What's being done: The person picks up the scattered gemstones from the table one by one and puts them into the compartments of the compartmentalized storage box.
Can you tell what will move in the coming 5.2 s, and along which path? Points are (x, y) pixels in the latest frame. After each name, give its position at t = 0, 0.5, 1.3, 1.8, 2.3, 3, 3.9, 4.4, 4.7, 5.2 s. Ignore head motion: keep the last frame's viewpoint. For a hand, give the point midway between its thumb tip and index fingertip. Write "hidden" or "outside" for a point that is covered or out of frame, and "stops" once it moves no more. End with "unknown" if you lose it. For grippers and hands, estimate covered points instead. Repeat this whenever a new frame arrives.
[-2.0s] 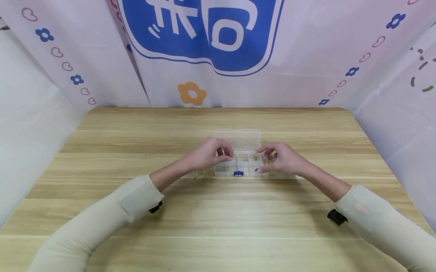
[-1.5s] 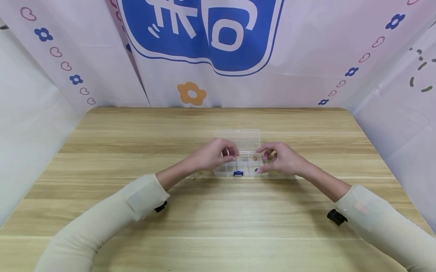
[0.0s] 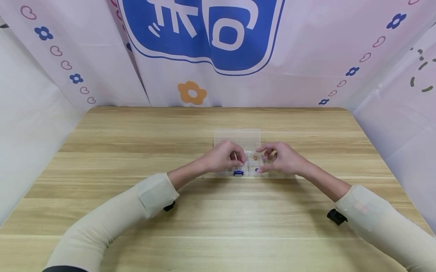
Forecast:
cream round gemstone: (193, 176) (193, 176) (193, 176) (193, 176) (193, 176) hidden (198, 174) (198, 169) (200, 165) (212, 159)
left hand: (238, 165) (238, 164) (215, 163) (198, 166) (190, 168) (191, 175) (193, 175) (192, 170) (194, 167) (205, 160)

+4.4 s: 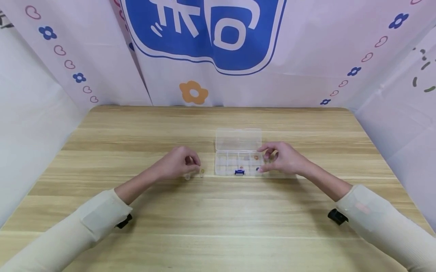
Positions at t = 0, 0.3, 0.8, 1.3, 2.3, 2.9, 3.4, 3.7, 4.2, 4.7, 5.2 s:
cream round gemstone: (199, 168) (201, 164) (213, 158) (218, 158) (226, 154) (229, 153) (231, 154) stops
left hand: (194, 169) (196, 166) (206, 159) (212, 159) (220, 155) (223, 154) (225, 155) (225, 155) (226, 155) (221, 155) (202, 163)

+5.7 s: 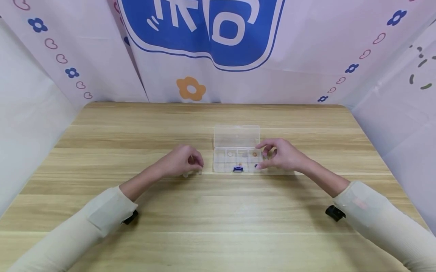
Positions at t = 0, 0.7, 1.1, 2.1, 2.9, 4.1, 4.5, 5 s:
yellow gemstone: (202, 168) (202, 165) (206, 160) (222, 156) (227, 155) (231, 160) (231, 165) (231, 165)
left hand: (196, 169) (196, 166) (200, 161) (217, 156) (220, 157) (224, 160) (224, 159) (215, 158)

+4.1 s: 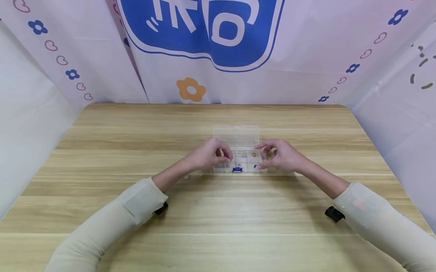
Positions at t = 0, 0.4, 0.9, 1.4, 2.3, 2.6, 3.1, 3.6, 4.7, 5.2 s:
milky white gemstone: (186, 177) (186, 177) (186, 177) (186, 177) (186, 177) (186, 177) (187, 176) (189, 176) (193, 169) (195, 167)
left hand: (224, 161) (224, 160) (215, 159) (203, 164) (191, 173) (190, 175) (186, 177) (183, 178) (187, 169) (189, 168)

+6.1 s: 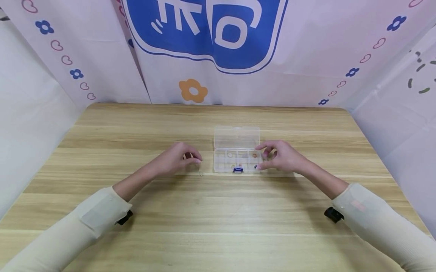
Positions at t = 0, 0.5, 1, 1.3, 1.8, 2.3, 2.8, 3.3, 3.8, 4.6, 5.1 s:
milky white gemstone: (201, 162) (203, 159) (209, 158) (211, 157) (215, 154) (218, 149) (221, 148) (222, 150) (220, 155) stops
left hand: (195, 163) (197, 160) (202, 159) (205, 158) (209, 155) (212, 151) (214, 149) (216, 150) (211, 149) (201, 159) (199, 168)

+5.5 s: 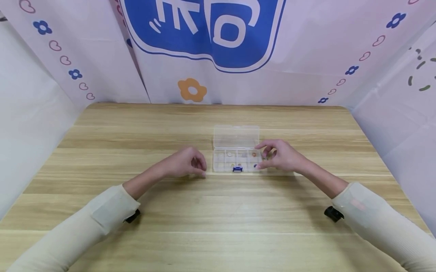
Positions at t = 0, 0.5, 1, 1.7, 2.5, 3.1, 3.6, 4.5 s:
small clear gemstone: (202, 173) (205, 173) (204, 171) (202, 166) (203, 160) (205, 156) (211, 156) (221, 159)
left hand: (199, 174) (199, 175) (198, 172) (195, 168) (196, 162) (199, 156) (204, 158) (214, 161)

